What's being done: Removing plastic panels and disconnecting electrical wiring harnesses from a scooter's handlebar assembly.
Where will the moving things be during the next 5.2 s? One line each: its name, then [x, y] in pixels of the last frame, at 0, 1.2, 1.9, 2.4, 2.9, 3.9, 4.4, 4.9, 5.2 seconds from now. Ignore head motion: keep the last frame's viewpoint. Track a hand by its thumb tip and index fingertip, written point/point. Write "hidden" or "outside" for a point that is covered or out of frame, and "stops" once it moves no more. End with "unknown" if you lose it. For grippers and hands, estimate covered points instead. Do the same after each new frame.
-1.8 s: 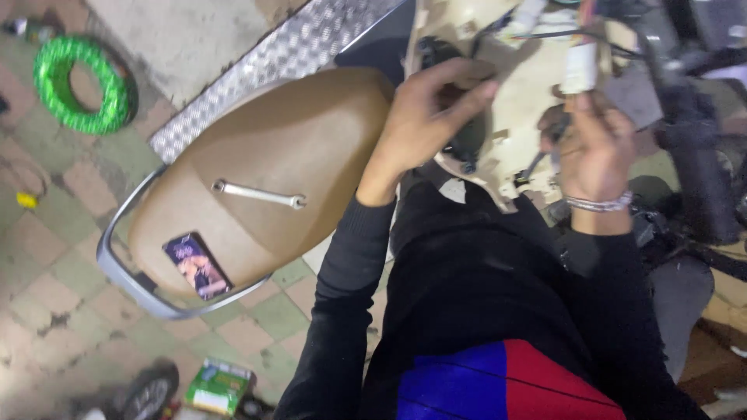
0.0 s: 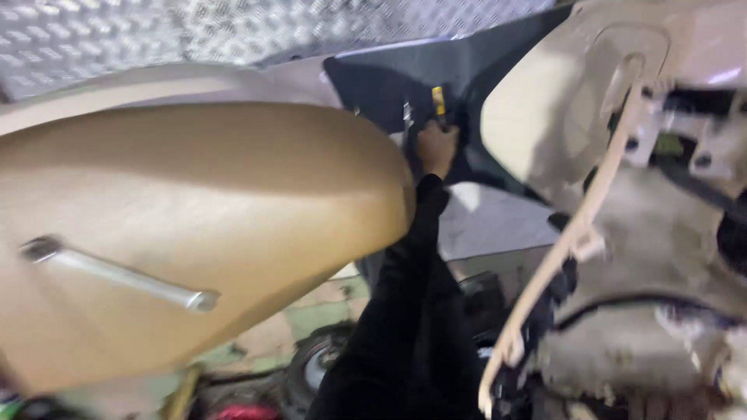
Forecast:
yellow and blue screwdriver: [440, 112] outside outside outside outside [744, 374] outside [688, 326] [619, 290]
white harness socket with multicolored wires: hidden [709, 383] [692, 372] [730, 395] [730, 387] [732, 395] [744, 416] [703, 393] [675, 372]
white multi-pin plug with black cable: hidden [702, 406] [687, 394] [719, 417] [722, 407] [692, 394] [699, 410] [688, 416] [696, 416]
left hand: [452, 130]/[442, 133] outside outside outside outside outside/[743, 407] outside [724, 370]/[694, 377] [648, 332]/[656, 331]

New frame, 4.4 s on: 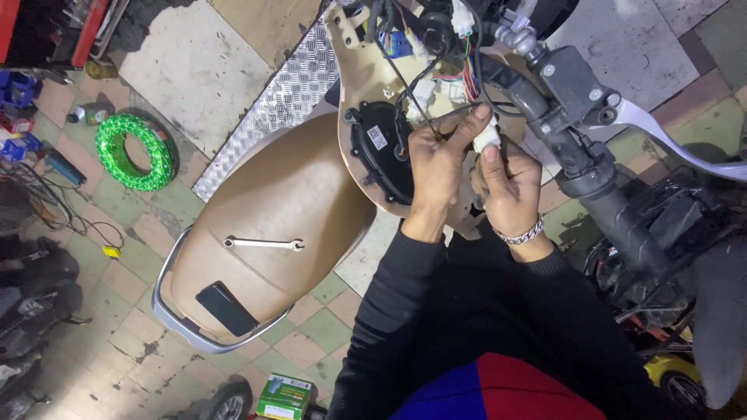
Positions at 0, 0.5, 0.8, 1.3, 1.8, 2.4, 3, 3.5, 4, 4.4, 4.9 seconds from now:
yellow and blue screwdriver: [423, 114] [413, 106] [418, 111] [418, 129] [434, 143] [437, 161] [426, 128] [415, 95] [416, 86] [429, 91] [431, 116]
white multi-pin plug with black cable: [489, 145] [481, 152] [482, 149] [478, 153] [482, 153] [482, 158] [481, 163] [481, 159] [485, 156] [486, 151] [489, 151]
left hand: [492, 104]/[491, 117] [461, 113]/[473, 128] [460, 122]/[477, 118] [464, 135]/[475, 129] [472, 142]/[476, 120] [458, 127]/[461, 107] [467, 134]/[470, 117] [485, 104]/[481, 125] [491, 92]/[482, 121] [494, 104]/[477, 129] [427, 144]/[437, 139]
right hand: [490, 143]/[482, 175] [463, 150]/[480, 157] [460, 141]/[483, 145] [455, 146]/[475, 145] [462, 159]/[469, 147] [470, 172]/[487, 153] [458, 167]/[472, 151] [478, 169]/[464, 166] [490, 160]/[472, 167] [499, 151]/[472, 171] [504, 154]/[471, 165]

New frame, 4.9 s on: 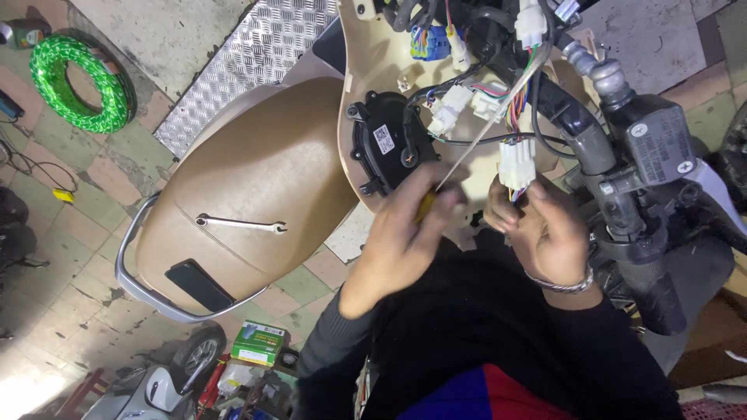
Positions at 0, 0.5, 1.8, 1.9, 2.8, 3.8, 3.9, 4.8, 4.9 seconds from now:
yellow and blue screwdriver: [467, 155] [420, 238] [418, 225] [420, 224] [414, 204] [413, 215] [417, 220] [425, 211] [421, 212]
white multi-pin plug with black cable: [517, 182] [504, 181] [502, 178] [502, 178] [508, 179] [510, 182] [511, 183] [521, 187] [519, 186]
left hand: [459, 192]/[469, 180] [389, 269]/[400, 245] [387, 258]/[402, 231] [386, 256]/[404, 228] [380, 225]/[409, 208] [383, 241]/[402, 216] [387, 246]/[407, 219] [390, 234]/[415, 211] [387, 237]/[410, 214]
right hand: [534, 190]/[493, 193] [526, 171]/[483, 173] [517, 170]/[486, 160] [516, 171]/[486, 162] [523, 173]/[497, 164] [526, 178]/[495, 167] [527, 176]/[489, 169] [534, 184]/[493, 175] [531, 184]/[496, 171]

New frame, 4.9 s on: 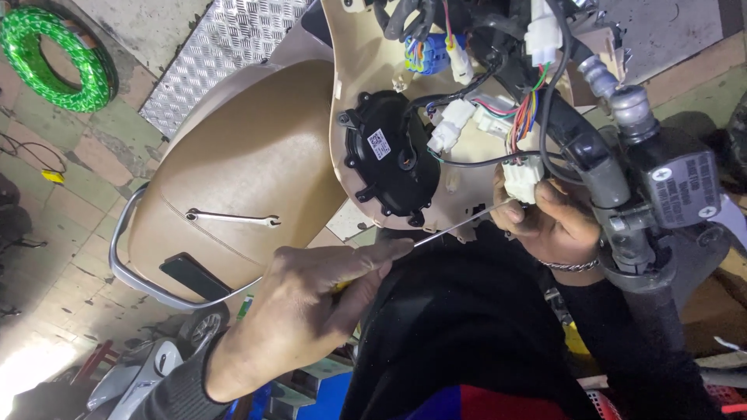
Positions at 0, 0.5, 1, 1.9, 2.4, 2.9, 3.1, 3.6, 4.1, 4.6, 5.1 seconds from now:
yellow and blue screwdriver: [418, 243] [417, 242] [425, 223] [378, 202] [457, 169] [460, 145] [497, 145] [447, 136] [462, 137] [434, 128] [399, 259]
white harness socket with multicolored wires: [522, 176] [521, 177] [523, 172] [509, 177] [521, 180] [523, 179] [520, 190] [526, 184] [524, 185] [500, 188] [508, 179]
white multi-pin plug with black cable: [524, 195] [522, 195] [529, 189] [505, 195] [524, 198] [524, 198] [524, 201] [527, 199] [524, 196] [500, 200] [511, 197]
left hand: [381, 269]/[407, 244] [377, 269]/[406, 243] [390, 241]/[418, 220] [365, 239]/[380, 236] [448, 212]/[457, 214] [485, 200]/[489, 189] [517, 195]/[515, 193] [533, 170]/[524, 186] [533, 174]/[521, 194] [523, 187]/[507, 175] [380, 279]/[393, 260]
right hand: [537, 193]/[500, 177] [537, 196]/[520, 183] [540, 189]/[517, 170] [521, 206]/[504, 172] [545, 211]/[530, 165] [542, 206]/[531, 161] [539, 207]/[530, 161] [530, 206]/[507, 198] [534, 203]/[507, 200] [546, 196]/[498, 221] [544, 175]/[482, 205]

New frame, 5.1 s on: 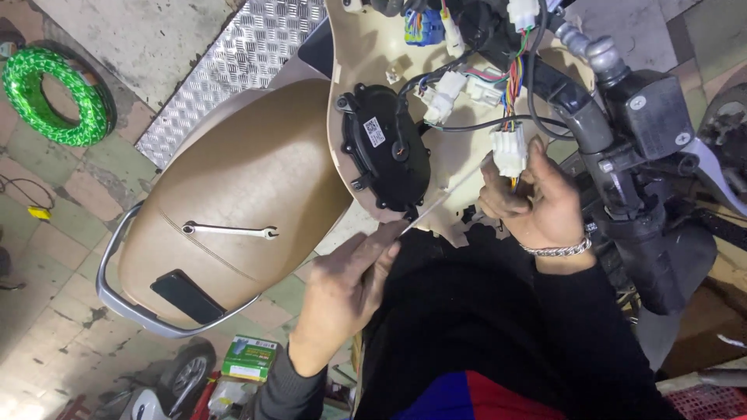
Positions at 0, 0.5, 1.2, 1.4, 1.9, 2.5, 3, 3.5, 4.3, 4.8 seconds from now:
yellow and blue screwdriver: [411, 226] [426, 220] [427, 172] [393, 174] [347, 253] [382, 238] [406, 227] [404, 243] hidden hidden
white harness socket with multicolored wires: [508, 148] [506, 147] [512, 151] [512, 148] [496, 159] stops
white multi-pin plug with black cable: [511, 169] [509, 169] [522, 169] [514, 169] [475, 263] [467, 234] [457, 234] [449, 233] [456, 201] [458, 206]
beige handlebar cover with black speedometer: [418, 117] [418, 117] [418, 117] [418, 117] [418, 117] [434, 82] [436, 118] [438, 119] [433, 97] [443, 91]
left hand: [393, 247]/[405, 229] [388, 257]/[407, 224] [398, 180]/[426, 184] [375, 184]/[393, 183] [372, 238]/[371, 241] [438, 195]/[429, 187] [437, 232]/[430, 222] [434, 262]/[430, 226] [447, 214]/[453, 195] [448, 217]/[456, 205]
right hand: [540, 145]/[484, 181] [532, 146]/[484, 172] [534, 149]/[501, 188] [538, 154]/[500, 185] [476, 266]/[460, 265] [458, 244]/[459, 224] [440, 248]/[434, 240] [454, 236]/[450, 225] [455, 243]/[462, 236] [463, 241]/[469, 225]

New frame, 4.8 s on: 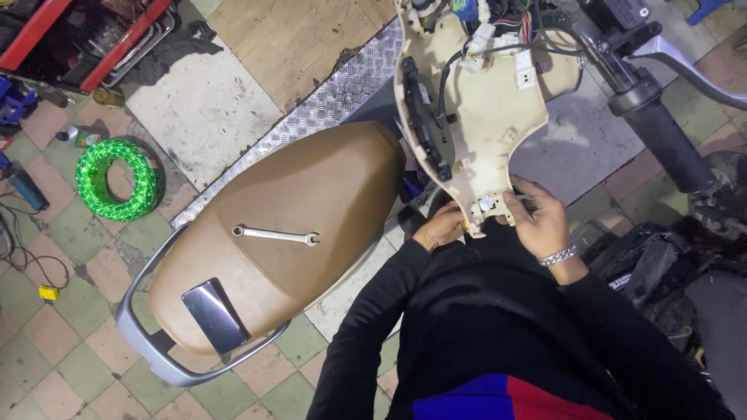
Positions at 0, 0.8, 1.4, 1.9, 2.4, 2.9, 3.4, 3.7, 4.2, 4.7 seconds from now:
yellow and blue screwdriver: hidden hidden [459, 228] [485, 223] [495, 237] [507, 254] hidden hidden hidden hidden
white multi-pin plug with black cable: [487, 203] [488, 201] [499, 202] [518, 198] [517, 202] [512, 205] [503, 204] hidden hidden hidden
beige handlebar cover with black speedometer: [467, 96] [459, 94] [472, 99] [482, 106] [484, 108] [478, 113] [468, 111] [478, 113] [481, 122] [468, 116]
left hand: [479, 214]/[485, 204] [485, 213]/[487, 201] [508, 212]/[505, 216] [516, 212]/[515, 213] [522, 215]/[518, 211] [508, 214]/[511, 218] [503, 219]/[508, 226] [499, 224]/[503, 226] [426, 154]/[421, 146] [428, 113]/[439, 95]
right hand: [501, 196]/[504, 184] [501, 186]/[513, 176] [520, 188]/[520, 171] [541, 185]/[530, 170] [548, 188]/[534, 173] [543, 191]/[530, 174] [528, 198]/[518, 179] [542, 183]/[523, 171] [555, 206]/[538, 209] [543, 207]/[531, 208]

